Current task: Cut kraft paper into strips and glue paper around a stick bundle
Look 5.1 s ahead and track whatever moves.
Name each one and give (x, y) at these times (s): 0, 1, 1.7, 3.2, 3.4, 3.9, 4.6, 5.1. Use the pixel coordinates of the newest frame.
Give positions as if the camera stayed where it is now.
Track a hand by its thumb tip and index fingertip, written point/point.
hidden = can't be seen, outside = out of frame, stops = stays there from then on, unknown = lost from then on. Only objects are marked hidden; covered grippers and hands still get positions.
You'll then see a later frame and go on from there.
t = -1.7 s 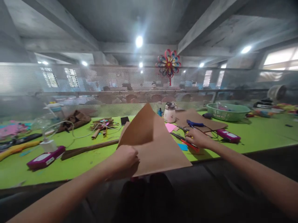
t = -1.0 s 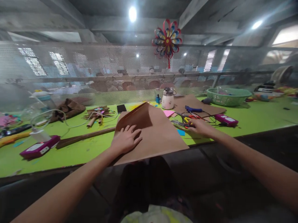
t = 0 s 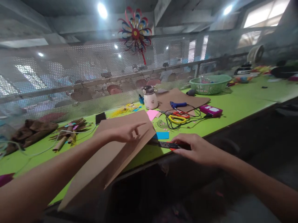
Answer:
folded brown kraft paper sheet: (119, 149) (127, 142) (130, 139) (129, 138) (129, 141) (126, 145) (124, 146) (123, 147)
red and black utility knife: (172, 146) (182, 157) (189, 145) (182, 145) (181, 149) (182, 156) (189, 160) (190, 164)
left hand: (134, 140)/(145, 124) (152, 138)/(161, 137) (150, 138)/(153, 141) (151, 139)/(153, 141) (153, 141)/(159, 134) (153, 158)/(157, 146) stops
right hand: (175, 151)/(171, 147) (182, 161)/(175, 156) (191, 150)/(186, 144) (185, 149)/(181, 147) (183, 152)/(178, 151) (185, 159)/(178, 155) (193, 164)/(184, 157) (194, 168)/(185, 160)

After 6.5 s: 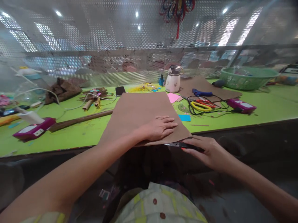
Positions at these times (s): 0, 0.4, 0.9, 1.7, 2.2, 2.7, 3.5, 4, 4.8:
folded brown kraft paper sheet: (145, 118) (145, 118) (146, 118) (147, 120) (148, 121) (149, 121) (150, 120) (146, 120) (139, 108)
red and black utility knife: (184, 146) (178, 149) (170, 151) (144, 157) (143, 157) (130, 160) (109, 165) (171, 179) (189, 111)
left hand: (173, 131)/(178, 126) (173, 132)/(178, 126) (173, 133)/(177, 126) (168, 131)/(171, 122) (133, 135)/(139, 127) (133, 136)/(139, 127) (133, 136)/(140, 127) (133, 135)/(138, 131) (126, 129)/(130, 126)
right hand: (187, 150)/(181, 145) (181, 152)/(176, 148) (175, 155)/(170, 150) (150, 159)/(146, 153) (151, 160)/(147, 154) (138, 161)/(135, 156) (116, 167)/(116, 161) (180, 182)/(172, 171) (185, 111)/(187, 108)

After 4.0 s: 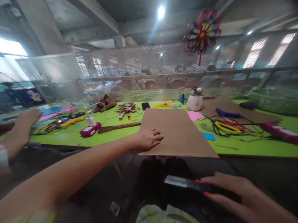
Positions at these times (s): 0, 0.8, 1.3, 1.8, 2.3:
folded brown kraft paper sheet: (172, 131) (167, 120) (165, 107) (164, 116) (168, 121)
red and black utility knife: (200, 186) (215, 127) (210, 130) (221, 132) (221, 132)
left hand: (160, 142)/(164, 140) (156, 136)/(159, 134) (139, 112)/(138, 115) (130, 125)/(135, 121) (123, 127)/(129, 119)
right hand: (209, 193)/(199, 181) (211, 128)/(212, 125) (196, 129)/(194, 123) (189, 120)/(183, 115) (220, 101)/(209, 96)

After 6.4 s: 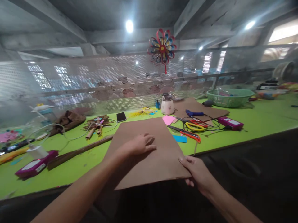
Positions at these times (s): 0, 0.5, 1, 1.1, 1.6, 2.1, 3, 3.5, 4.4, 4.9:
folded brown kraft paper sheet: (147, 151) (146, 146) (148, 146) (149, 146) (149, 146) (149, 146) (152, 145) (148, 145) (149, 147) (151, 151)
red and black utility knife: (187, 134) (187, 134) (185, 132) (185, 132) (182, 131) (194, 122) (210, 154) (205, 156) (203, 162) (202, 168)
left hand: (156, 148)/(155, 141) (168, 174)/(172, 156) (160, 158)/(163, 151) (159, 156)/(162, 152) (156, 148)/(157, 151) (156, 154)/(156, 148) (158, 155)/(159, 147) (152, 156)/(152, 149) (160, 150)/(162, 143) (160, 150)/(162, 142)

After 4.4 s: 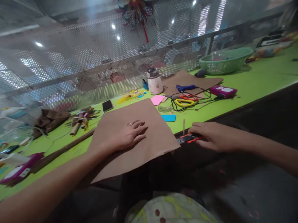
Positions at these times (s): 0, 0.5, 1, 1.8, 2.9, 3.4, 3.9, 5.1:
red and black utility knife: (189, 139) (188, 145) (191, 145) (192, 149) (182, 156) (172, 160) (162, 166) (138, 173)
right hand: (197, 140)/(190, 138) (194, 147)/(188, 143) (195, 147)/(190, 141) (199, 150)/(194, 143) (183, 159)/(180, 151) (175, 163)/(176, 158) (165, 170)/(167, 164) (139, 178)/(143, 170)

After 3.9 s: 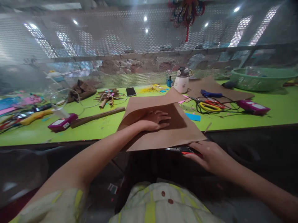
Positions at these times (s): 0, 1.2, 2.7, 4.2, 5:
red and black utility knife: (185, 150) (161, 150) (147, 154) (135, 185) (185, 105)
left hand: (169, 125)/(171, 119) (169, 126)/(170, 120) (148, 121)/(152, 119) (148, 120)/(151, 118) (143, 117)/(144, 119)
right hand: (187, 154)/(187, 151) (161, 154)/(163, 150) (148, 157)/(150, 152) (147, 191)/(151, 186) (186, 106)/(186, 103)

